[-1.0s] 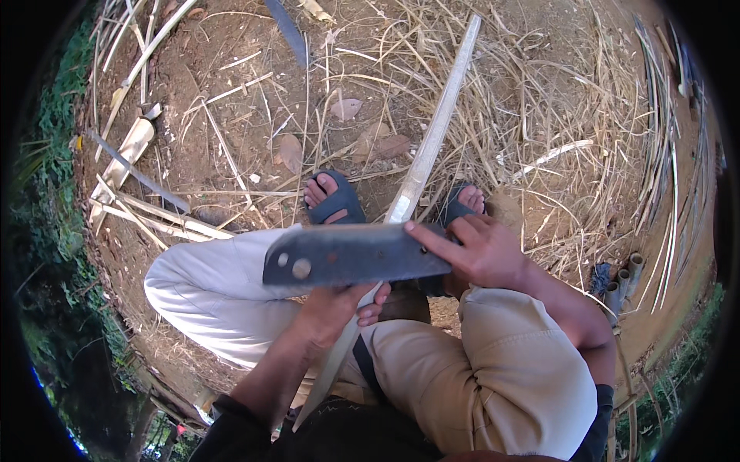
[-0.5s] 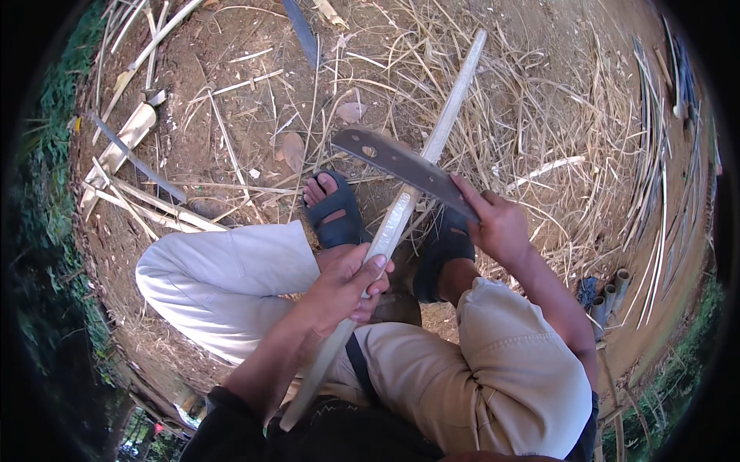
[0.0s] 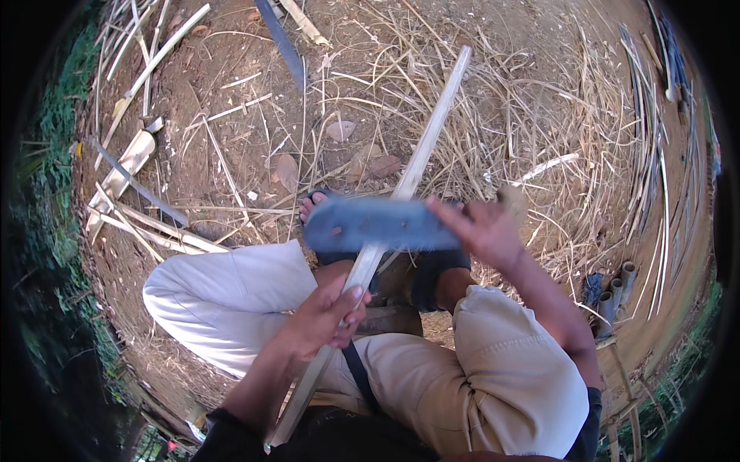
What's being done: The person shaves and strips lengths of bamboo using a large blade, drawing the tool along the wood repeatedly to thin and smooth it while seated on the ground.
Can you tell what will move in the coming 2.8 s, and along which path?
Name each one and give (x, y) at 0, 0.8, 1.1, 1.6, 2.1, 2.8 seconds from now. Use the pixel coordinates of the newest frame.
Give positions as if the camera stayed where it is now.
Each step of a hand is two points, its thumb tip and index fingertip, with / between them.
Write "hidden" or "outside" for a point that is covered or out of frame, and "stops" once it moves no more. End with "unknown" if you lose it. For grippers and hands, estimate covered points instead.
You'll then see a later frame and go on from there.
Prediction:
large dark cleaver blade: (391, 224) (466, 134) (378, 226) (448, 131) (447, 129) (446, 114)
long pale bamboo strip: (378, 246) (385, 229) (380, 238) (384, 240) (376, 240) (365, 243)
left hand: (360, 287)/(364, 297) (327, 325)/(331, 336) (330, 332)/(333, 341) (327, 349)/(333, 357) (318, 349)/(322, 357) (311, 352)/(315, 362)
right hand: (459, 221)/(441, 185) (485, 187)/(485, 154) (448, 234)/(429, 202) (484, 177)/(475, 146) (478, 181)/(474, 145) (482, 160)/(480, 131)

